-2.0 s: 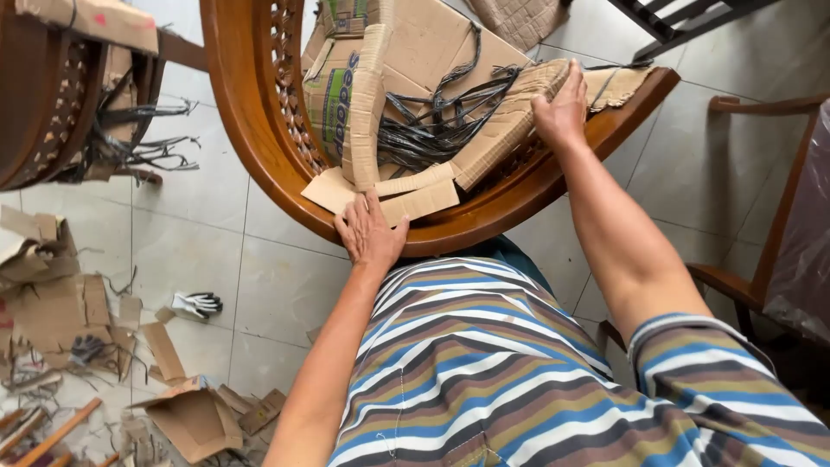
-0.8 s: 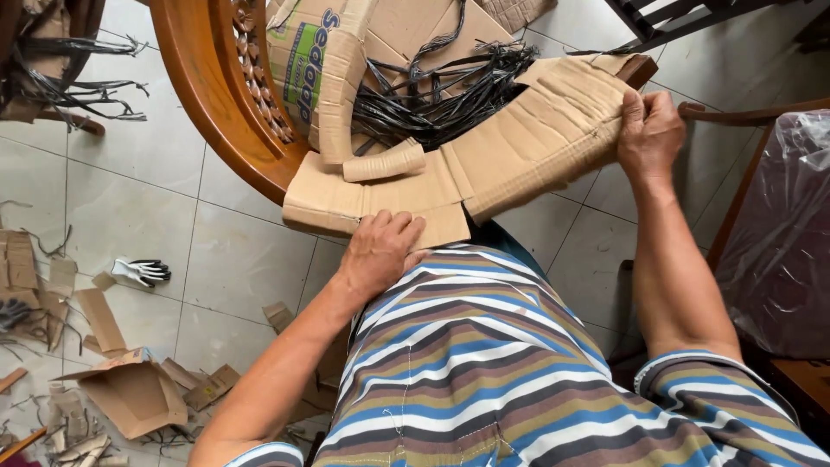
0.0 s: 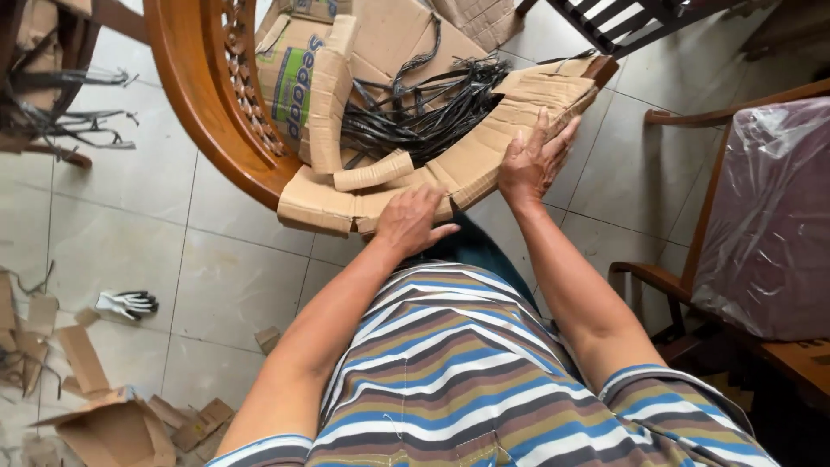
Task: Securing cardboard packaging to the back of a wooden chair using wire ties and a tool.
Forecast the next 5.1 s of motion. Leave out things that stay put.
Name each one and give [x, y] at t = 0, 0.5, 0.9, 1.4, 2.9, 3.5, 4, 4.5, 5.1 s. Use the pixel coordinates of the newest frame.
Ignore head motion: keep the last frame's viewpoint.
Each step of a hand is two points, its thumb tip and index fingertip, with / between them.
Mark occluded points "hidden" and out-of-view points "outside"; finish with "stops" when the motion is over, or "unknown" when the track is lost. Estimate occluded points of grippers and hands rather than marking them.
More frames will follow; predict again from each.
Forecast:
long creased cardboard strip: [464, 166] [471, 146] [472, 162] [478, 153] [481, 147] [483, 145] [477, 152] [475, 160] [475, 160]
black plastic tie strand: hidden hidden hidden [416, 71] [502, 203] [518, 213] [489, 192] [469, 183] [469, 174]
left hand: [457, 229]/[444, 190] [473, 203]/[457, 162] [470, 196]/[441, 152] [473, 191]/[440, 147] [489, 179]/[483, 157] [492, 181]/[481, 156] [487, 178]/[475, 161] [442, 186]/[439, 173] [341, 146]/[295, 120]
right hand: [516, 134]/[544, 107] [464, 156]/[459, 146] [443, 51]/[437, 45] [428, 77]/[418, 63] [524, 223]/[521, 222] [535, 231]/[530, 238] [501, 207]/[494, 208] [496, 209]/[484, 212] [487, 203]/[482, 212]

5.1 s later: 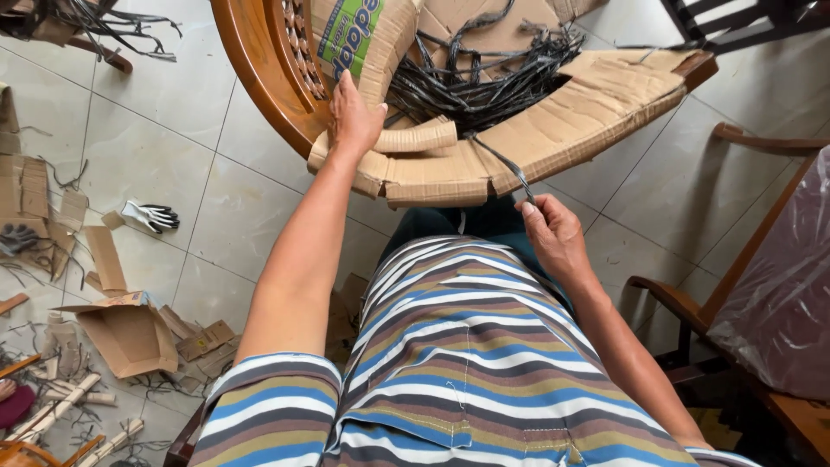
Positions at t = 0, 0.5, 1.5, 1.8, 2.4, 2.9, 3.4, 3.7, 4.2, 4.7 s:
shorter folded cardboard strip: [383, 54] [379, 54] [252, 30] [254, 27] [271, 45] [267, 46] [270, 48] [270, 46] [272, 52] [285, 69]
black plastic tie strand: [514, 169] [549, 130] [340, 159] [341, 160] [351, 162] [352, 155] [435, 113] [381, 121] [335, 134] [346, 166]
left hand: [384, 107]/[341, 70] [371, 99]/[361, 107] [247, 90]/[249, 94] [252, 91]/[211, 53] [330, 180]/[341, 154] [325, 170]/[337, 153] [319, 146]/[318, 114] [280, 122]/[273, 98] [320, 124]/[321, 116] [369, 155]/[366, 154]
right hand: [525, 204]/[518, 211] [545, 156]/[539, 161] [331, 185]/[340, 154] [339, 177]/[343, 150] [355, 194]/[359, 167] [355, 168]/[358, 160] [424, 123]/[421, 121] [368, 129]/[374, 134] [324, 146]/[340, 144] [332, 169]/[346, 151]

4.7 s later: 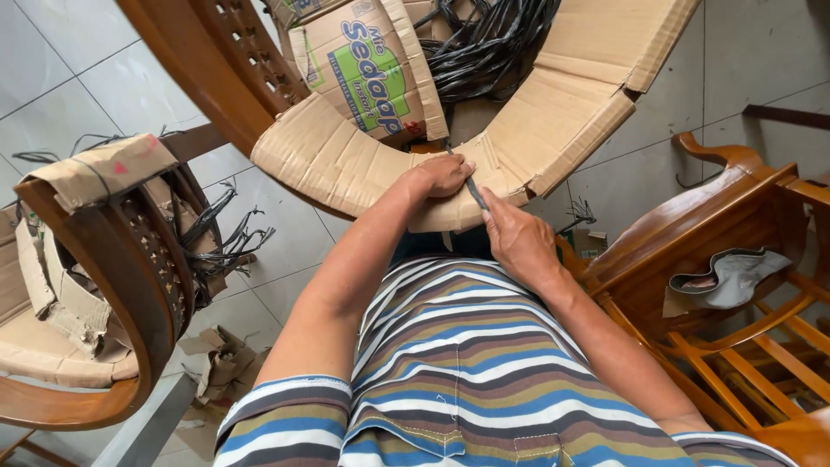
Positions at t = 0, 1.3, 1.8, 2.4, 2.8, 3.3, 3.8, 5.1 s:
shorter folded cardboard strip: [357, 169] [350, 168] [342, 159] [357, 165] [350, 173] stops
black plastic tie strand: [476, 195] [459, 203] [456, 198] [448, 228] [474, 240] [497, 239] [530, 241] [520, 234]
left hand: [474, 163]/[465, 163] [489, 127]/[465, 142] [495, 139]/[469, 146] [478, 194]/[487, 184] [470, 226]/[496, 213] [500, 229]/[501, 228] [530, 256]/[527, 255] [508, 229]/[511, 225]
right hand: [489, 216]/[480, 190] [476, 216]/[475, 211] [466, 212]/[473, 194] [470, 242]/[468, 238] [484, 243]/[479, 242] [491, 257]/[485, 258] [498, 248]/[494, 253] [521, 239]/[519, 228]

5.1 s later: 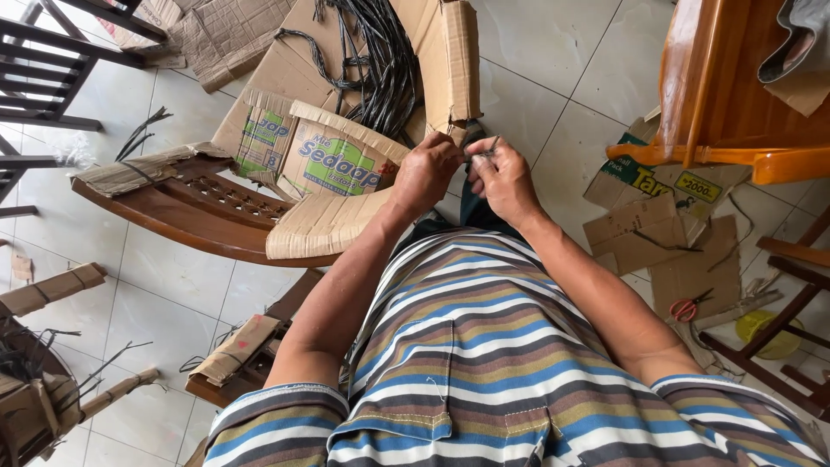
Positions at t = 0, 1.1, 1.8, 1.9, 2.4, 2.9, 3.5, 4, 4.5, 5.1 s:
black plastic tie strand: [475, 154] [457, 155] [449, 140] [453, 145] [462, 155] [450, 151] [462, 136] [459, 149] [451, 152] [463, 155]
left hand: [462, 159]/[462, 155] [452, 152]/[445, 170] [454, 155]/[456, 170] [457, 154]/[459, 156] [455, 157]/[458, 139] [439, 162]/[438, 133] [456, 149]/[458, 148] [463, 149]/[464, 152] [463, 160]/[460, 171] [466, 156]/[452, 176]
right hand: [477, 157]/[470, 151] [467, 153]/[463, 153] [444, 137]/[443, 136] [451, 130]/[459, 137] [455, 158]/[440, 162] [455, 151]/[448, 166] [471, 141]/[465, 144] [464, 148]/[457, 150] [457, 142]/[448, 144] [473, 153]/[477, 159]

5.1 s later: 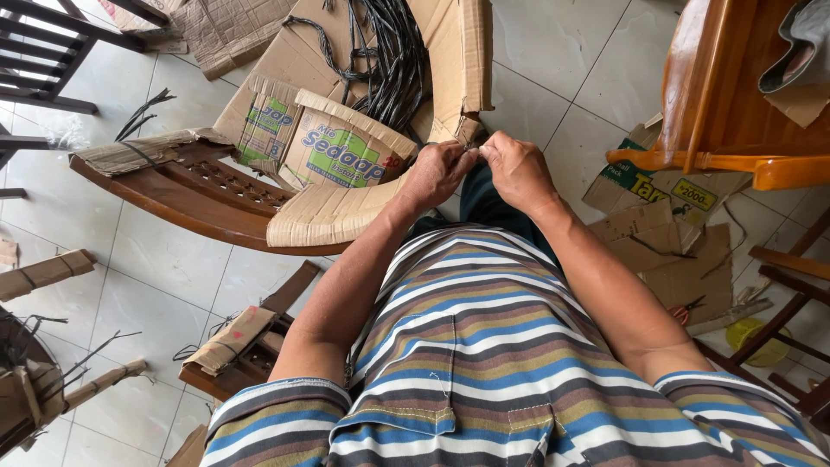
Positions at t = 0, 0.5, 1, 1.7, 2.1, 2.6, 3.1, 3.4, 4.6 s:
left hand: [477, 150]/[461, 170] [473, 139]/[468, 165] [469, 141]/[467, 162] [470, 141]/[469, 165] [471, 140]/[466, 166] [471, 137]/[473, 162] [471, 139]/[475, 161] [468, 139]/[469, 163] [470, 126]/[462, 147]
right hand: [484, 148]/[486, 154] [476, 145]/[477, 128] [499, 130]/[491, 136] [482, 157]/[483, 162] [507, 161]/[502, 176] [485, 144]/[485, 147] [504, 137]/[507, 118] [476, 158]/[471, 148] [466, 162]/[468, 154]

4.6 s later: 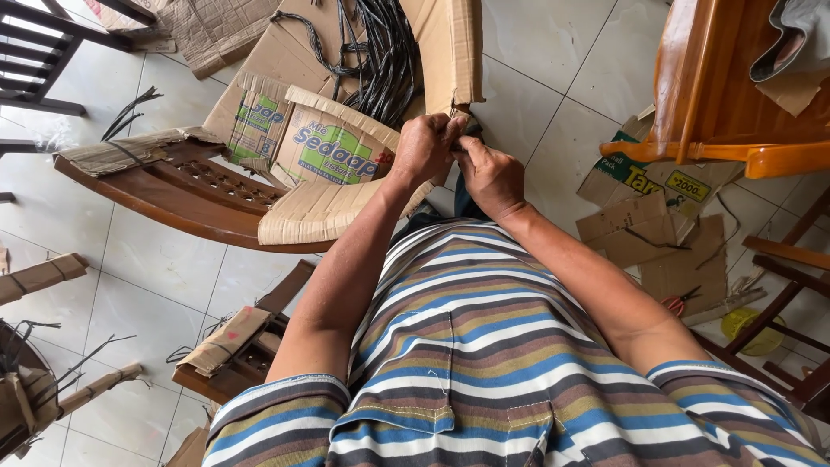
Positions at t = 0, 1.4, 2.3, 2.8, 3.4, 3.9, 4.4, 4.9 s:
left hand: [461, 118]/[454, 139] [462, 131]/[460, 147] [463, 120]/[453, 136] [426, 114]/[424, 88] [451, 158]/[440, 162] [436, 160]/[428, 163] [452, 152]/[455, 146] [430, 156]/[434, 152]
right hand: [458, 154]/[460, 146] [472, 143]/[483, 120] [453, 155]/[455, 154] [450, 152]/[447, 152] [450, 150]/[449, 152] [472, 156]/[475, 167] [485, 152]/[486, 167] [482, 141]/[479, 158]

